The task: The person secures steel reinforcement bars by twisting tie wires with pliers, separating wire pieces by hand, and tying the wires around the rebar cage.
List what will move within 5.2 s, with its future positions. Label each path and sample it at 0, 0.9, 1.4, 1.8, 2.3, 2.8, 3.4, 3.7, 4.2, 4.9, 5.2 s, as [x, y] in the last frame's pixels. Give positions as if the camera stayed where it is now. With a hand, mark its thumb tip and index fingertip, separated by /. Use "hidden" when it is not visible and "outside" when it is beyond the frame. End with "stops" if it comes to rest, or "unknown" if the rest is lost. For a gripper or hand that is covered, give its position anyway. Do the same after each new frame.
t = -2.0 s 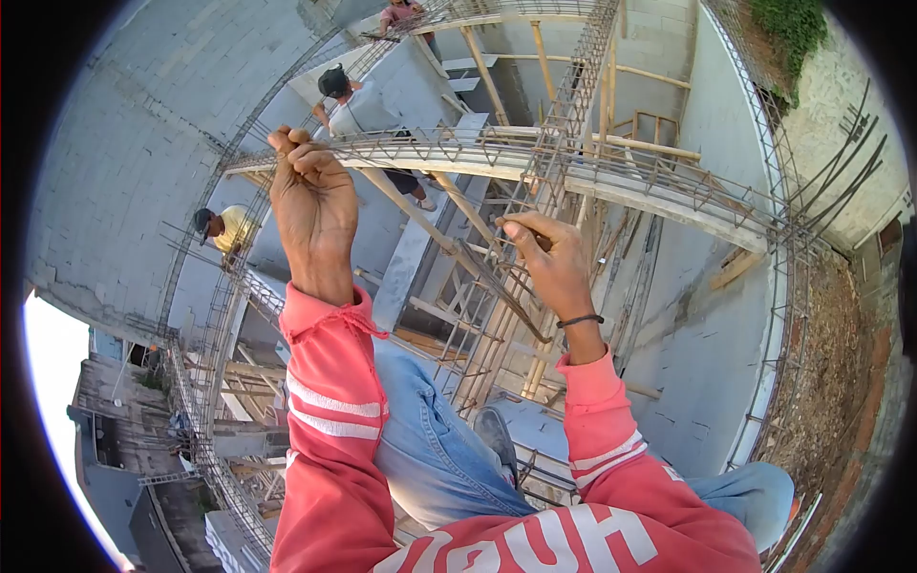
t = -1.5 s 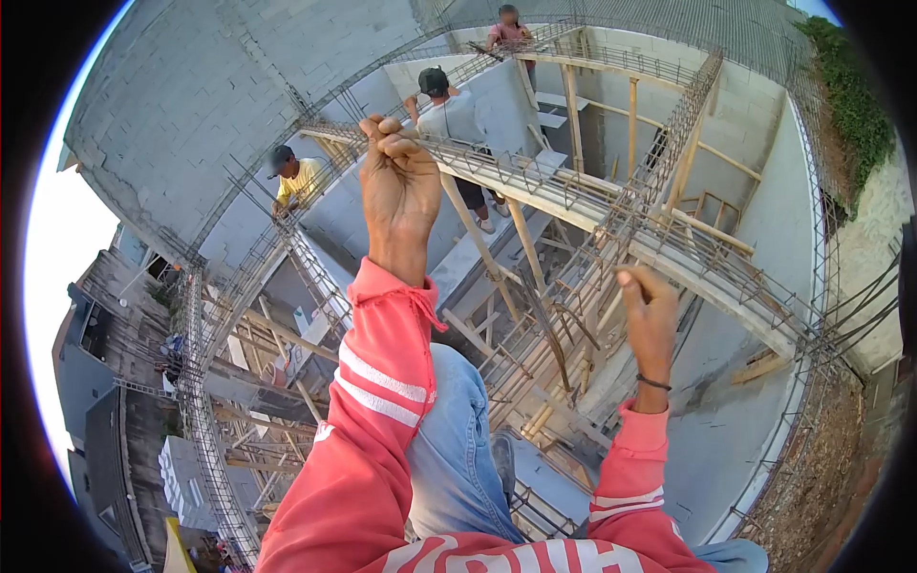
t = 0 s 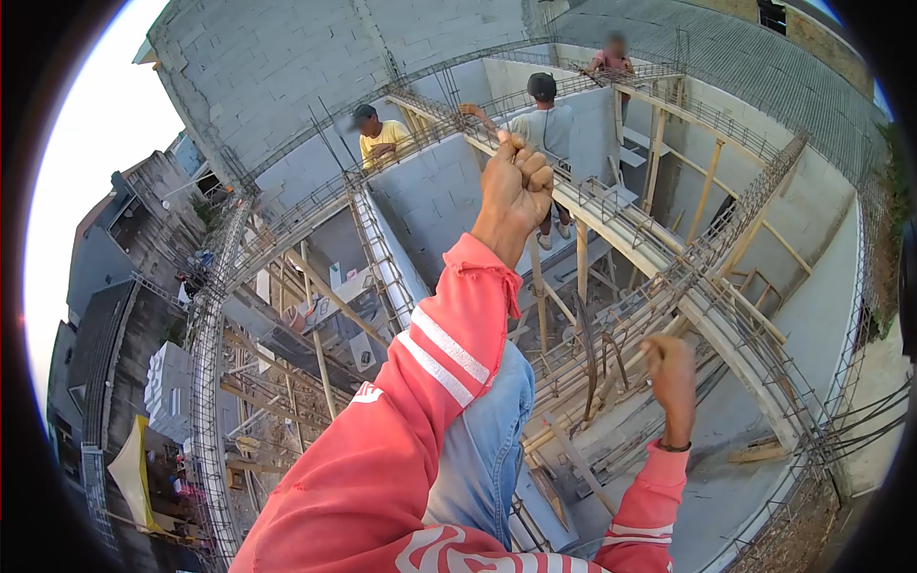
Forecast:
thin piece of tie wire: [576, 241] [592, 244] [604, 250] [612, 326] [522, 405] [479, 429] [466, 433] [469, 435] [466, 434] [477, 432] [459, 439]
left hand: [503, 132]/[513, 143] [504, 126]/[520, 135] [506, 121]/[514, 134] [556, 236]/[568, 238] [514, 388]/[520, 387] [454, 431]/[452, 425] [454, 432]/[450, 429] [458, 434]/[458, 428] [453, 431]/[448, 426] [461, 431]/[458, 429] [461, 433]/[459, 427]
right hand: [643, 349]/[642, 355] [661, 350]/[657, 352] [696, 349]/[687, 351] [679, 412]/[681, 408] [527, 415]/[526, 410] [515, 435]/[511, 433] [489, 437]/[483, 439] [482, 440]/[477, 443] [482, 437]/[476, 438] [490, 434]/[493, 437] [464, 460]/[462, 453]

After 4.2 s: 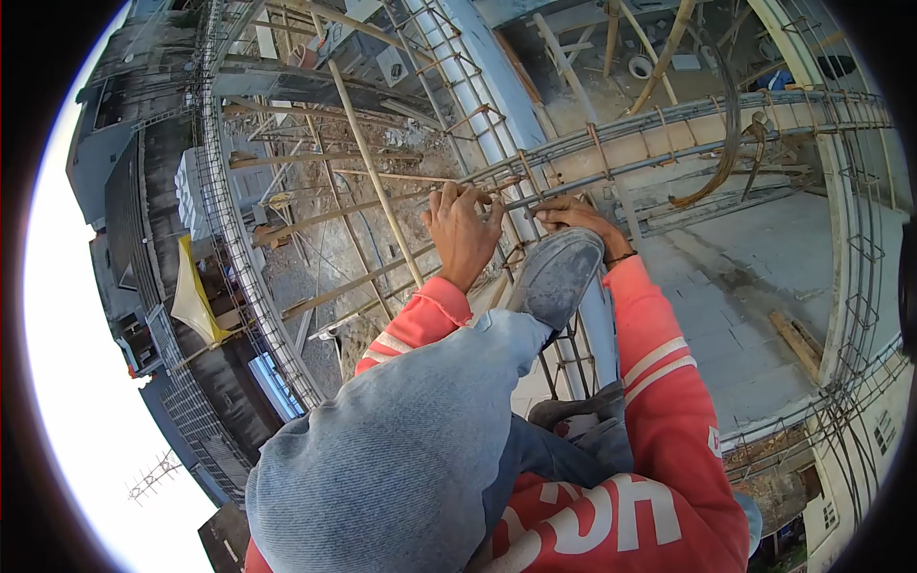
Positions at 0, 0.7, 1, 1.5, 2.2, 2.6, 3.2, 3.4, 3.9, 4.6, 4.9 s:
thin piece of tie wire: [519, 209] [535, 209] [507, 218] [506, 216] [518, 222] [520, 216] [502, 191] [489, 187] [483, 172] [525, 186] [522, 186]
left hand: [498, 205]/[491, 195] [510, 205]/[506, 199] [510, 208]/[508, 197] [507, 203]/[509, 194] [505, 198]/[505, 194] [506, 204]/[508, 199] [513, 213]/[511, 204] [510, 213]/[510, 205] [511, 208]/[509, 204] stops
right hand: [542, 216]/[532, 213] [557, 217]/[559, 219] [511, 257]/[509, 244] [498, 255]/[504, 229] [532, 252]/[528, 240] [534, 234]/[534, 229] [497, 166]/[493, 165] [485, 164]/[482, 164] [485, 144]/[481, 141] [554, 181]/[548, 182] [544, 194]/[525, 194]

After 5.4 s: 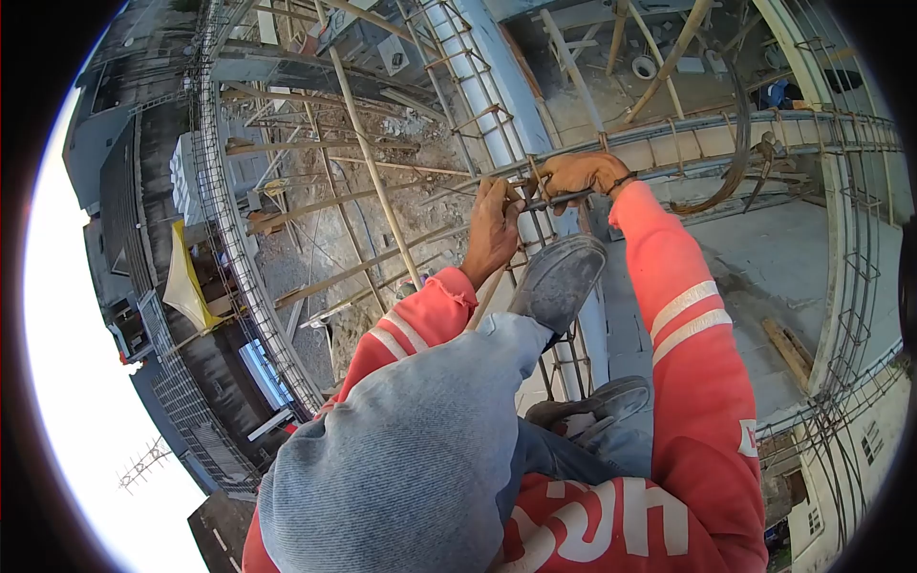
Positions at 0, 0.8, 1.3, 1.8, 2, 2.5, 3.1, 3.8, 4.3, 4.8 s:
left hand: [516, 202]/[513, 198] [522, 210]/[515, 200] [517, 212]/[513, 208] [523, 225]/[514, 212] [524, 218]/[517, 194] [517, 216]/[516, 192] [513, 217]/[512, 208] [517, 222]/[515, 217] [507, 214]/[506, 179] [474, 202]/[458, 183]
right hand: [545, 198]/[531, 196] [560, 190]/[541, 192] [552, 188]/[540, 193] [545, 187]/[537, 190] [538, 197]/[541, 192] [540, 202]/[539, 192] [542, 203]/[539, 194] [542, 200]/[542, 194] [545, 192]/[545, 188] [537, 194]/[533, 173]

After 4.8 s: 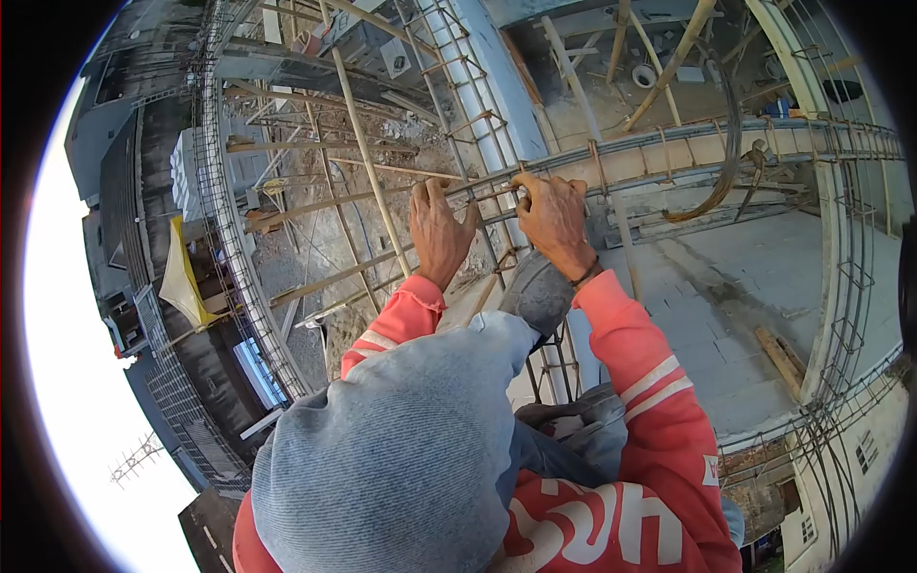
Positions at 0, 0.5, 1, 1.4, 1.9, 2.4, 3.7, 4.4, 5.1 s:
left hand: [465, 206]/[450, 186] [453, 219]/[454, 215] [475, 217]/[478, 212] [485, 215]/[492, 201] [510, 200]/[521, 185] [517, 202]/[522, 197] [482, 214]/[483, 208] [459, 213]/[466, 208] [477, 216]/[486, 205]
right hand: [526, 199]/[522, 178] [524, 193]/[523, 174] [531, 200]/[527, 175] [535, 203]/[532, 181] [539, 204]/[537, 177] [536, 211]/[539, 192] [518, 197]/[526, 198] stops

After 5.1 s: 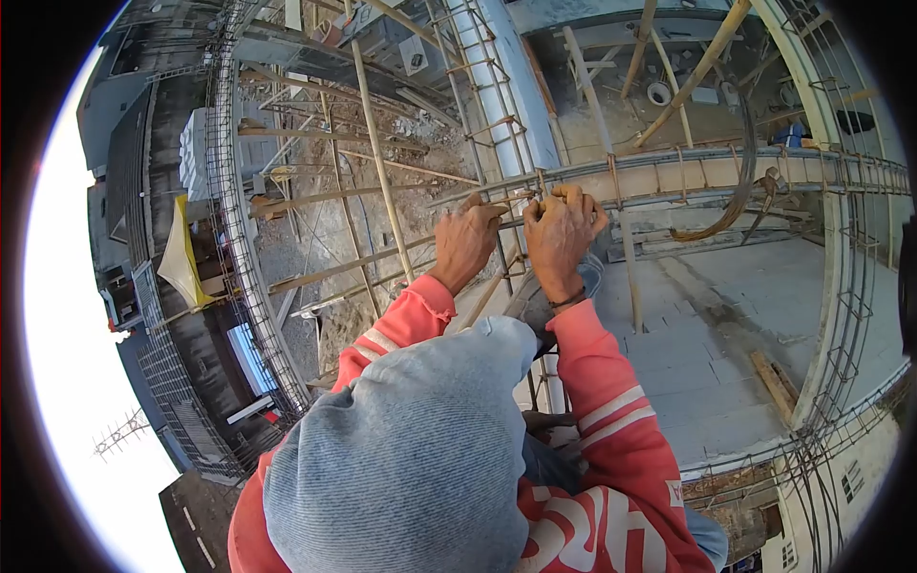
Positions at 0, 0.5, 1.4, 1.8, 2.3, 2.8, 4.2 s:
right hand: [536, 203]/[545, 205] [537, 210]/[548, 206] [536, 208]/[545, 203] [543, 207]/[552, 203] [537, 211]/[547, 209] [532, 225]/[539, 219] [555, 191]/[542, 215]

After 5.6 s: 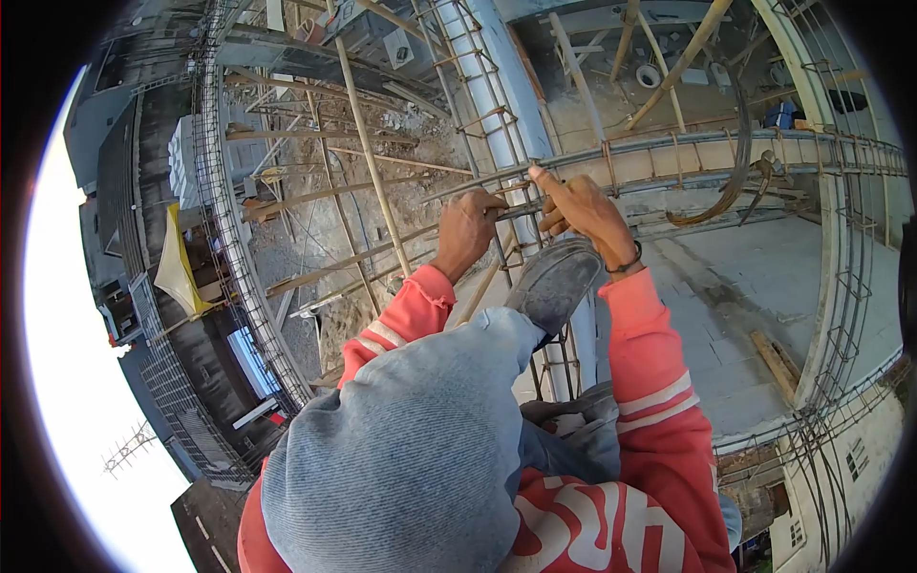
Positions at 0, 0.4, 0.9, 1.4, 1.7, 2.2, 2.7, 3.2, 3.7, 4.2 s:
thin piece of tie wire: [527, 192] [531, 194] [530, 199] [542, 223] [528, 177] [550, 211] [554, 211] [562, 236] [529, 186] [563, 196]
right hand: [535, 193]/[543, 219] [534, 183]/[529, 205] [544, 199]/[546, 229] [555, 204]/[545, 225] [537, 161]/[530, 177] [560, 199]/[550, 210] [573, 190]/[562, 206] [591, 220]/[571, 240] [537, 180]/[530, 190] [591, 188]/[591, 212]

